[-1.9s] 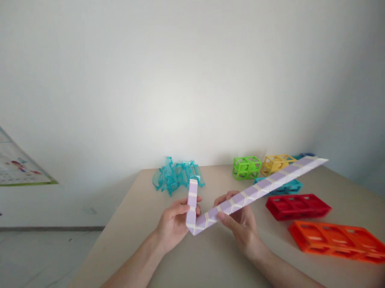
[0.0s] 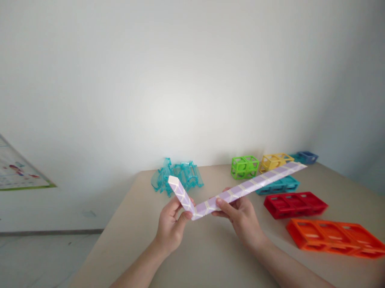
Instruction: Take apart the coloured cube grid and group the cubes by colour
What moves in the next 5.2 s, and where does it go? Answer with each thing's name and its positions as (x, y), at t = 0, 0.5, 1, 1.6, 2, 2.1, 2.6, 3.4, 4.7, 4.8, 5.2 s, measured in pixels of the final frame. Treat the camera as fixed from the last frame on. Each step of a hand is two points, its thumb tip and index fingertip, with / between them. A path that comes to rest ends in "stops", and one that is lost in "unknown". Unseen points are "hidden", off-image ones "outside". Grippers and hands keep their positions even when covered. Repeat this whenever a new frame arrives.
purple and white snake puzzle: (236, 193) (242, 189) (246, 191) (248, 192) (258, 194) (257, 201) (243, 235) (245, 234) (184, 179) (178, 173) (196, 180)
left hand: (191, 211)/(193, 205) (194, 208)/(193, 201) (197, 212)/(196, 205) (199, 215)/(200, 207) (200, 209)/(198, 206) (197, 205)/(196, 206) (196, 203)/(193, 213) (194, 205)/(192, 203) (137, 183)/(138, 181) (138, 183)/(139, 181) (154, 182)/(152, 180)
right hand: (217, 198)/(220, 196) (221, 197)/(226, 192) (209, 209)/(217, 202) (208, 212)/(216, 206) (209, 214)/(215, 205) (209, 217)/(214, 206) (205, 230)/(207, 216) (215, 231)/(213, 219) (228, 192)/(221, 188) (224, 192)/(218, 185) (215, 181)/(213, 189)

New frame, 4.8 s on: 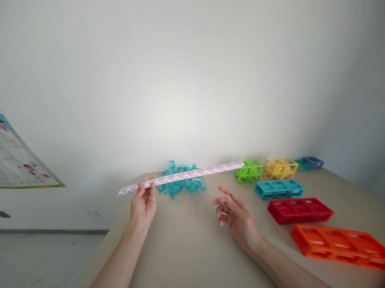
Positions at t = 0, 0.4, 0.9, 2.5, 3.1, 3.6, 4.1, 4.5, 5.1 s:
purple and white snake puzzle: (182, 176) (199, 183) (204, 154) (198, 164) stops
yellow cube pair: (288, 169) (288, 169) (288, 169) (288, 169) (288, 169) (288, 169) (288, 169) (288, 169) (273, 162)
yellow cube pair: (272, 170) (272, 170) (272, 170) (272, 170) (272, 170) (272, 170) (272, 170) (272, 170) (262, 165)
red cube strip: (300, 211) (300, 211) (300, 211) (300, 211) (300, 211) (300, 211) (300, 211) (286, 198) (296, 195)
orange cube strip: (339, 245) (339, 245) (339, 245) (339, 245) (339, 245) (339, 245) (316, 226) (304, 215) (305, 214)
left hand: (143, 184)/(144, 182) (158, 184)/(157, 182) (168, 192)/(173, 189) (162, 190)/(160, 191) stops
right hand: (227, 196)/(221, 188) (219, 184)/(216, 193) (212, 152)/(210, 156) unknown

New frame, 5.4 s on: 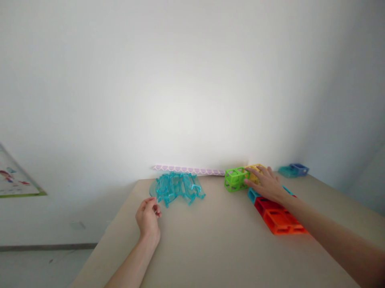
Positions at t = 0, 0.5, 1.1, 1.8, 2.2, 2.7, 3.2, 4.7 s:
green cube block: (236, 179) (234, 218) (207, 238) (204, 272) (204, 270) (201, 246) (198, 257) (193, 269)
yellow cube pair: (257, 170) (237, 183) (237, 207) (234, 229) (233, 224) (241, 238) (247, 254) (376, 276)
yellow cube pair: (249, 171) (236, 194) (226, 216) (224, 247) (223, 244) (203, 212) (207, 220) (226, 270)
left hand: (156, 199)/(155, 200) (157, 200)/(155, 201) (184, 231)/(194, 210) (199, 257)/(211, 234) (211, 255)/(206, 241) (199, 223)/(193, 217) (197, 232)/(197, 222) (201, 238)/(205, 238)
right hand: (246, 179)/(246, 169) (246, 210)/(238, 199) (224, 229)/(224, 199) (218, 216)/(217, 231) (221, 211)/(224, 225) (235, 215)/(232, 222) (238, 226)/(236, 231) unknown

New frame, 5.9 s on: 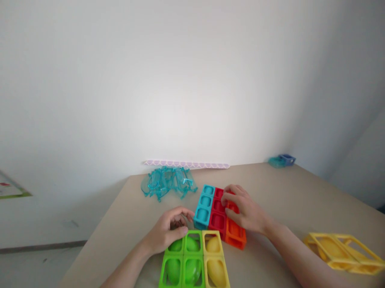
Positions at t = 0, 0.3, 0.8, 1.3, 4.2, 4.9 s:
green cube block: (183, 260) (189, 264) (196, 270) (199, 269) (199, 277) (197, 278)
yellow cube pair: (215, 258) (223, 265) (229, 269) (233, 270) (223, 266) (222, 271)
light blue cube strip: (205, 206) (206, 213) (202, 219) (192, 219) (180, 212) (179, 213)
red cube strip: (218, 212) (220, 216) (217, 221) (206, 221) (195, 214) (195, 216)
orange cube strip: (235, 224) (240, 231) (238, 231) (224, 228) (213, 220) (212, 223)
green and yellow cube row: hidden hidden hidden hidden (255, 275) (226, 203)
left hand: (191, 230)/(194, 219) (196, 235)/(200, 218) (201, 243)/(203, 217) (192, 224)/(198, 209) (184, 269)/(220, 273) (182, 270)/(218, 277)
right hand: (230, 210)/(225, 208) (230, 212)/(227, 213) (223, 213)/(221, 215) (212, 222)/(204, 221) (257, 270)/(268, 280) (231, 207)/(228, 212)

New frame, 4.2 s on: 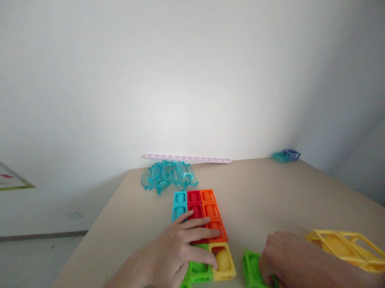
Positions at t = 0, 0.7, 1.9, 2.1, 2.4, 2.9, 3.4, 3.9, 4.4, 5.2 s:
green cube block: (197, 270) (196, 271) (196, 271) (195, 271) (195, 270) (184, 265) (174, 274) (171, 278) (176, 277) (169, 278)
light blue cube strip: (179, 206) (179, 207) (179, 206) (177, 206) (178, 206) (178, 222) (166, 252) (165, 253) (168, 252) (165, 254)
red cube strip: (195, 208) (195, 210) (193, 207) (193, 205) (194, 209) (194, 214) (185, 237) (185, 234) (187, 233) (185, 229)
orange cube strip: (213, 214) (213, 217) (214, 226) (215, 233) (215, 231) (209, 208) (202, 221) stops
green and yellow cube row: (256, 270) (227, 197) (229, 196) (229, 196) (229, 196) (228, 198) (217, 202) stops
left hand: (182, 262)/(220, 267) (181, 263)/(217, 272) (193, 265)/(217, 270) (193, 264)/(216, 270) (191, 265)/(215, 270) (176, 204)/(187, 199) (188, 214)/(202, 209) (188, 208)/(202, 206) (185, 206)/(199, 208) (185, 206)/(200, 208)
right hand: (258, 265)/(269, 275) (232, 201)/(229, 206) (199, 211)/(188, 201) (194, 211)/(184, 198) (193, 204)/(181, 199) (195, 274)/(175, 245) (177, 286)/(162, 282) (173, 280)/(161, 268) (179, 285)/(167, 283) outside/(154, 265)

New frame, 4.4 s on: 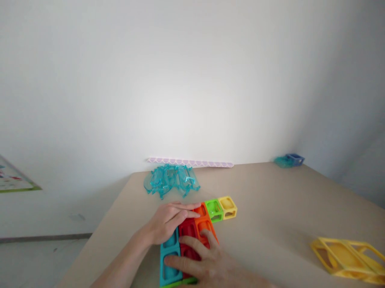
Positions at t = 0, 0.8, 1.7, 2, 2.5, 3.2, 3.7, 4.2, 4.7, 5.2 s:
green cube block: (179, 283) (172, 285) hidden hidden hidden (207, 280) (216, 280) (218, 286) (216, 286) (184, 264)
light blue cube strip: (171, 258) (168, 260) (164, 266) (164, 266) (177, 261) (198, 243) (199, 245) (200, 236) (200, 246) (200, 247)
red cube strip: (189, 238) (187, 235) (185, 237) (186, 236) (199, 247) (211, 223) (218, 243) (221, 247) (218, 242) (216, 245)
orange cube strip: (206, 227) (204, 228) (204, 233) (205, 233) (222, 255) (233, 228) (239, 246) (242, 250) (236, 238) (235, 241)
green and yellow cube row: (221, 209) (220, 210) (221, 212) (221, 212) (219, 209) (214, 208) (210, 205) (209, 208) (215, 208) (215, 208)
left hand: (188, 211)/(202, 213) (188, 212)/(202, 214) (190, 223)/(205, 219) (189, 220)/(205, 220) (189, 216)/(204, 214) (185, 225)/(200, 216) (203, 281)/(216, 265) outside (203, 280)/(224, 250) (204, 279)/(224, 250)
right hand: outside outside/(157, 271) (168, 259)/(167, 242) (168, 259)/(167, 242) (186, 274)/(182, 259) (211, 265)/(196, 237) (213, 224)/(199, 217) (213, 224)/(197, 219) outside unknown

